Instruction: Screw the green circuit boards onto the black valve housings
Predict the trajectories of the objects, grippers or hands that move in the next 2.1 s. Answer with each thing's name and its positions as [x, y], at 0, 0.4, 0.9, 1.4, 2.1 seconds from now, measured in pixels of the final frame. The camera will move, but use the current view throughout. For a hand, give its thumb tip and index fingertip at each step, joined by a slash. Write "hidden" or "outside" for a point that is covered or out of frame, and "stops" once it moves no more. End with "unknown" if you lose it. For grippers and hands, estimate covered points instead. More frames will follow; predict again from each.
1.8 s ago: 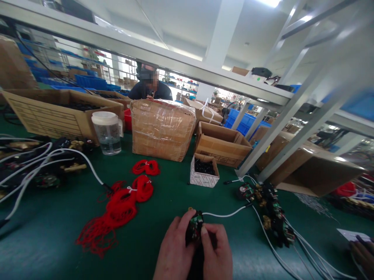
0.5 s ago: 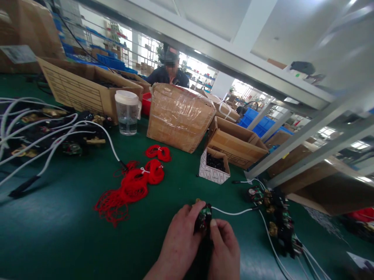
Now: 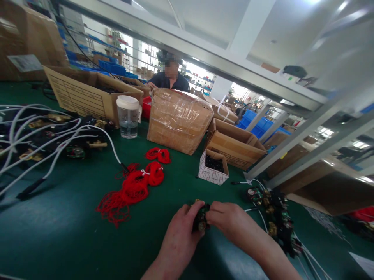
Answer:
left hand: [197, 231]/[204, 204] [196, 231]/[202, 204] [196, 230]/[201, 204] [194, 229]/[200, 202] [199, 223]/[200, 199]
right hand: [211, 220]/[209, 228] [210, 221]/[209, 223] [210, 220]/[207, 221] [215, 220]/[210, 220] [211, 219]/[212, 219]

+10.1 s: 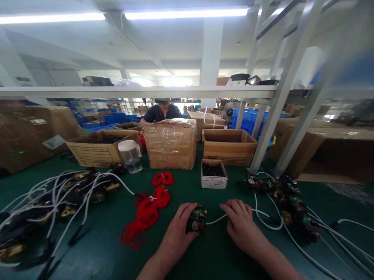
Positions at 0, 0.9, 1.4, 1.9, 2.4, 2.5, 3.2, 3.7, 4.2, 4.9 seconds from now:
thin red wire: hidden hidden [125, 211] [145, 202] [159, 197] [156, 200] [146, 202] [166, 202] [183, 224] [200, 225]
left hand: [193, 233]/[199, 205] [145, 237]/[145, 242] [122, 209]/[119, 213] [145, 197]/[142, 200] [157, 183]/[152, 185] [149, 179]/[145, 180] [141, 178]/[138, 179] [164, 203]/[161, 204] [181, 215]/[179, 220] [189, 228]/[189, 234]
right hand: [234, 222]/[220, 206] [228, 226]/[221, 214] [229, 226]/[222, 217] [221, 217]/[212, 210] [163, 218]/[158, 212] [164, 220]/[158, 216] [143, 223]/[146, 202] [187, 225]/[172, 199] [198, 227]/[189, 213] [207, 231]/[200, 221]

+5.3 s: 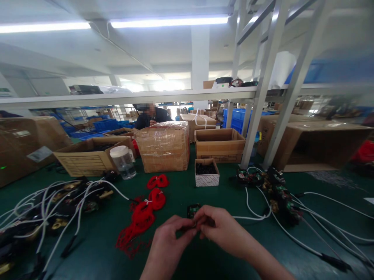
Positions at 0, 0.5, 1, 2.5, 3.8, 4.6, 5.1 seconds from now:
thin red wire: [196, 226] [199, 246] hidden [201, 226] [199, 216] [199, 211] [199, 209]
left hand: [194, 230]/[198, 229] [191, 246]/[193, 253] [189, 240]/[195, 244] [194, 225]/[195, 229] [191, 215]/[194, 219] [192, 210]/[195, 211] [191, 210]/[195, 209]
right hand: [204, 232]/[193, 225] [212, 252]/[206, 254] [202, 230]/[194, 210] [208, 227]/[206, 228] [206, 216]/[206, 217] [205, 213]/[205, 213] [205, 211]/[206, 211]

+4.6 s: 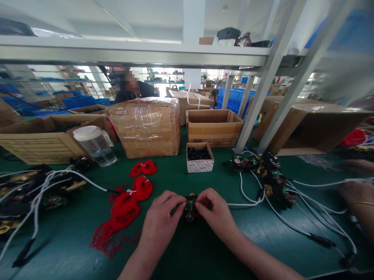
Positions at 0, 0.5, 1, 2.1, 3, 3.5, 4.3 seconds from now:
left hand: [182, 203]/[187, 203] [181, 202]/[186, 200] [179, 203]/[185, 198] [188, 202]/[190, 200] [189, 199]/[190, 200] [192, 199]/[190, 198] [192, 201]/[191, 198]
right hand: [198, 204]/[198, 205] [198, 202]/[199, 202] [202, 200]/[200, 200] [198, 197]/[198, 198] [201, 193]/[200, 197] [198, 201]/[197, 196] [199, 199]/[197, 197]

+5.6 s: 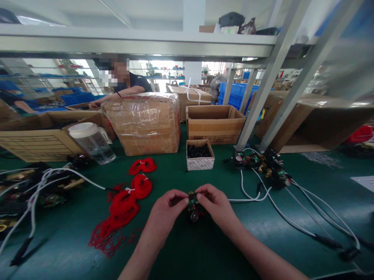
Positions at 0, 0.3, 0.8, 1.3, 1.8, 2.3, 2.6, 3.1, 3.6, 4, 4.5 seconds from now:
thin red wire: [195, 201] [195, 201] [195, 201] [200, 210] [201, 212] stops
small black screw: hidden hidden hidden hidden hidden hidden hidden hidden hidden [195, 155] [209, 211]
left hand: [189, 199]/[188, 199] [187, 199]/[188, 199] [187, 200]/[188, 201] [185, 206]/[188, 199] [189, 220]/[187, 198] [194, 219]/[189, 196] [193, 219]/[188, 195] [188, 231]/[184, 194] [186, 234]/[185, 196] [187, 232]/[185, 195] [186, 227]/[185, 195]
right hand: [198, 196]/[196, 195] [198, 194]/[196, 196] [199, 197]/[196, 195] [202, 199]/[196, 195] [207, 213]/[196, 193] [205, 218]/[196, 195] [204, 219]/[195, 195] [208, 157]/[203, 156] [187, 152]/[189, 149] [197, 156]/[194, 157] [208, 217]/[210, 211]

